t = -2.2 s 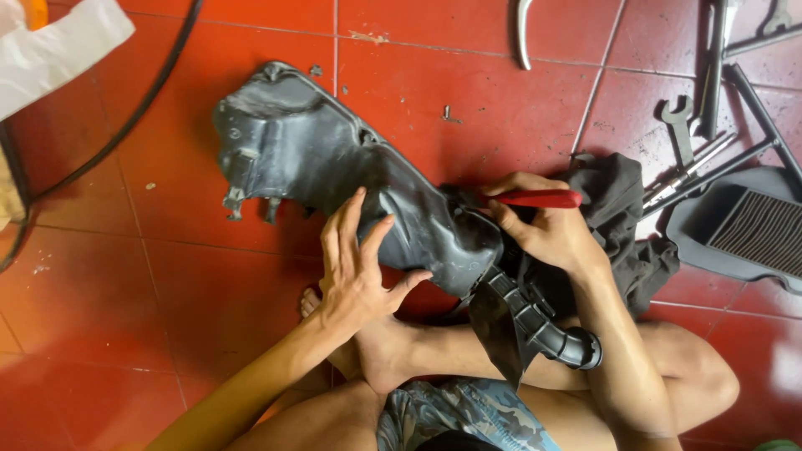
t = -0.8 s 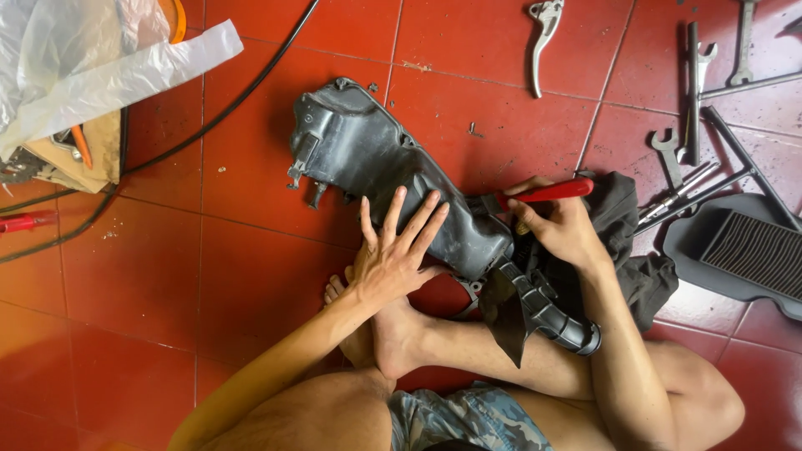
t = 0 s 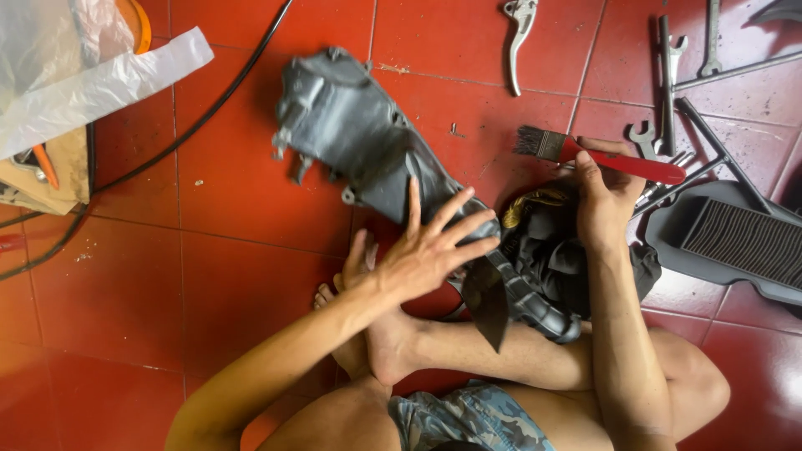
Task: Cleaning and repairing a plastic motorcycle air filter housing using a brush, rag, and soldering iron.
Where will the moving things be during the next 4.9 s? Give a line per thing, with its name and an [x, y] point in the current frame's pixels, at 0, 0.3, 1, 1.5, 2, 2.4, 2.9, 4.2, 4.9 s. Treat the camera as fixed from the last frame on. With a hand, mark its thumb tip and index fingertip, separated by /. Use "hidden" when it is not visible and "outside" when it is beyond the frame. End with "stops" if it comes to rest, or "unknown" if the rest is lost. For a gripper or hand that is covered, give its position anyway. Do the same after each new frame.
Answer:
black plastic air filter housing: [391, 169] [388, 115] [383, 115] [370, 114] [368, 113] [396, 135] stops
red-handled paintbrush: [595, 155] [599, 158] [583, 157] [576, 142] stops
grey-handled scissors: hidden hidden [472, 284] [472, 284] [449, 280] [479, 239] [456, 258] hidden [474, 239]
dark rag with yellow print: [566, 251] [566, 251] [566, 251] [566, 251] [566, 251] [566, 251] [566, 251] [497, 290] [518, 296]
thin metal rod tool: [664, 179] [664, 179] [664, 179] [664, 179] [664, 179] [664, 179] [664, 179] [668, 168] [551, 210]
left hand: [444, 249]/[495, 241] [393, 198]/[451, 202] [425, 195]/[342, 113] [385, 176]/[337, 84] [358, 185]/[339, 85] [358, 215]/[369, 124] [430, 255]/[429, 250] [413, 300]/[415, 257] [388, 295]/[363, 246]
right hand: [581, 154]/[587, 143] [586, 155]/[591, 146] [568, 157]/[592, 134] [465, 281]/[474, 255] [446, 265]/[455, 240] [492, 218]/[506, 211] [569, 246]/[589, 236] [643, 184]/[679, 177] [511, 236]/[553, 235]

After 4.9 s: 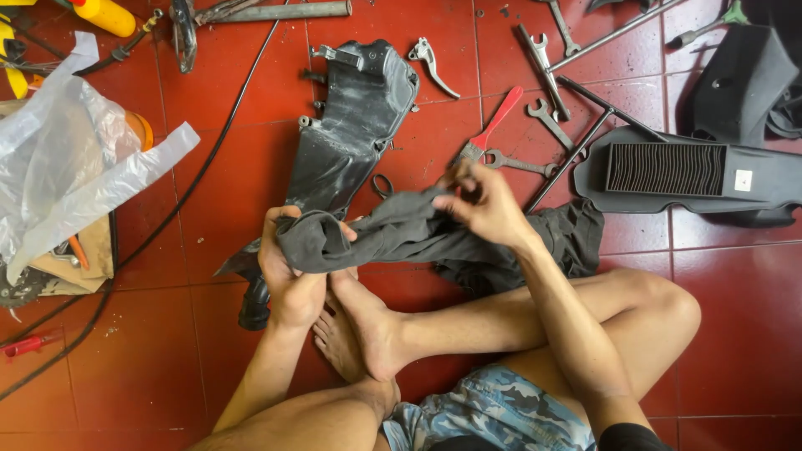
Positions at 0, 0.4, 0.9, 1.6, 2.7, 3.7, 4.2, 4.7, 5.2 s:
dark rag with yellow print: [445, 238] [466, 225] [450, 200] [430, 218] [451, 225] [462, 239] [462, 222] [451, 208] [451, 207]
thin metal rod tool: [461, 173] [566, 158] [554, 118] [458, 209] [411, 251] hidden hidden hidden hidden
left hand: [330, 248]/[304, 215] [321, 231]/[355, 233] [335, 212]/[336, 211] [330, 211]/[351, 206] [345, 214]/[352, 206] [362, 232]/[358, 219] [335, 173]/[319, 121] [348, 198]/[331, 137] [353, 195]/[330, 138]
right hand: [440, 203]/[470, 193] [505, 169]/[546, 175] [534, 145]/[538, 120] [452, 221]/[467, 209] [396, 255]/[393, 226] [382, 266]/[383, 243] [371, 223]/[373, 204] [370, 215]/[369, 195] [368, 210]/[368, 191]

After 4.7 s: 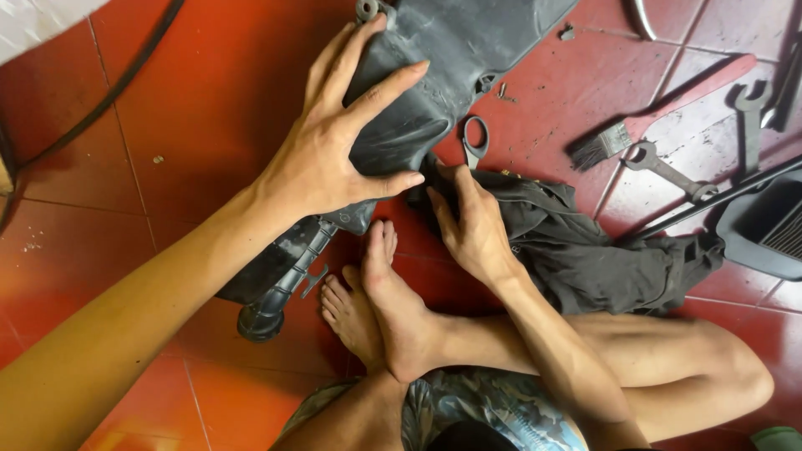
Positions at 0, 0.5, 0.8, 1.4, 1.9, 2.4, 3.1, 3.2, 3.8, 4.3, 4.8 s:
black plastic air filter housing: [414, 88] [412, 92] [410, 94] [409, 101] [406, 111] [407, 98] [405, 111] [407, 113] [403, 118] [408, 111] [405, 118]
left hand: [414, 180]/[419, 73] [422, 175]/[417, 72] [422, 178]/[418, 73] [417, 176]/[410, 68] [420, 174]/[407, 72] [418, 179]/[407, 77] [421, 179]/[405, 76] [422, 179]/[408, 74] [418, 180]/[402, 80] stops
right hand: [431, 197]/[440, 167] [432, 191]/[440, 162] [434, 191]/[443, 164] [440, 190]/[445, 165] [438, 188]/[441, 165] [439, 193]/[443, 169] [433, 211]/[434, 189] [431, 209]/[432, 187] [431, 208]/[432, 186] [429, 212]/[430, 187] [420, 227]/[418, 201]

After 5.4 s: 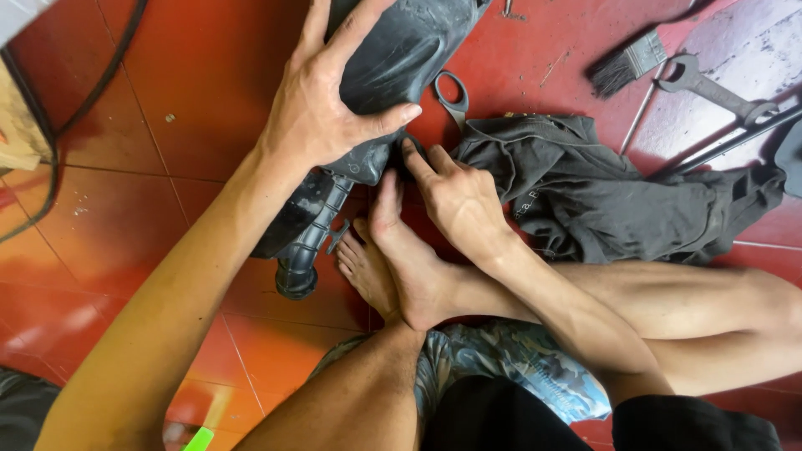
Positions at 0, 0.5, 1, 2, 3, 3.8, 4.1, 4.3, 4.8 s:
black plastic air filter housing: [391, 53] [393, 57] [393, 52] [357, 47] outside [347, 49] [355, 59] stops
dark rag with yellow print: [589, 194] [597, 209] [620, 309] outside [696, 268] [675, 186] [671, 182] [669, 178] [665, 184]
left hand: [413, 121]/[385, 7] [416, 127]/outside [415, 116]/outside [289, 145]/[265, 74] outside [440, 29]/outside [558, 110]/[596, 43] [554, 100]/[584, 51] [551, 97]/[584, 53]
right hand: [431, 183]/[410, 143] [425, 194]/[409, 157] [528, 229]/[578, 183] unknown

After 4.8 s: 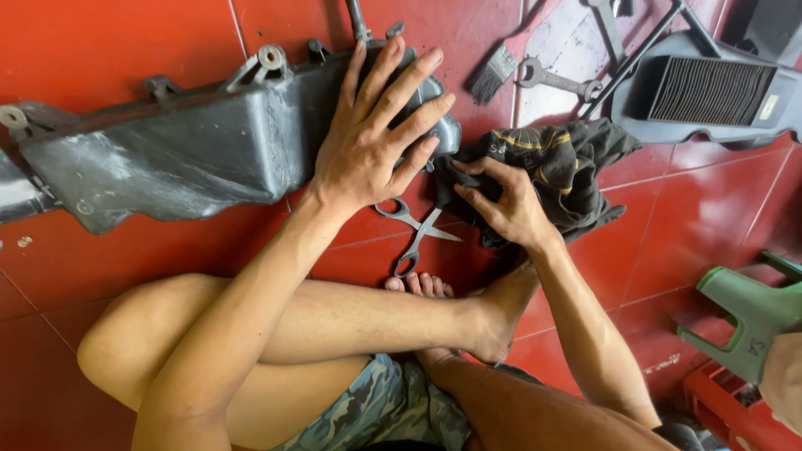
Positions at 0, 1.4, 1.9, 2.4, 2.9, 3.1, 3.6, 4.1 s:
black plastic air filter housing: [241, 144] [233, 120] stops
left hand: [435, 135]/[448, 94] [447, 116]/[448, 41] [453, 112]/[445, 39] [442, 118]/[446, 39] [447, 117]/[447, 39] [451, 115]/[447, 38] stops
right hand: [465, 189]/[462, 169] [456, 163]/[464, 147] [453, 167]/[459, 151] [442, 177]/[443, 155] [444, 171]/[448, 154] [437, 184]/[436, 164] [442, 177]/[448, 154] [442, 181]/[442, 162]

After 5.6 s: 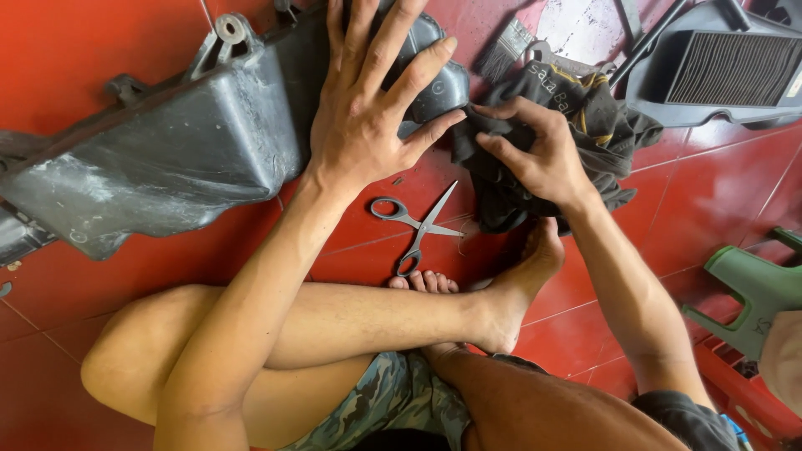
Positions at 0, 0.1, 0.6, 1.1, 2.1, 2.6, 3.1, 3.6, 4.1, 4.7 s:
black plastic air filter housing: [219, 138] [222, 137] [220, 137] [222, 138] [222, 138] [233, 134] [241, 134] stops
left hand: [442, 119]/[449, 40] [442, 118]/[448, 42] [453, 114]/[447, 40] [456, 114]/[448, 42] [455, 114]/[447, 43] [456, 114]/[447, 42] [456, 114]/[451, 42] [455, 114]/[450, 42] [460, 108]/[451, 36] [463, 109]/[452, 36]
right hand: [484, 140]/[486, 116] [479, 138]/[483, 116] [478, 142]/[478, 123] [476, 139]/[478, 120] [471, 140]/[476, 121] [481, 137]/[485, 118] [478, 139]/[481, 118] stops

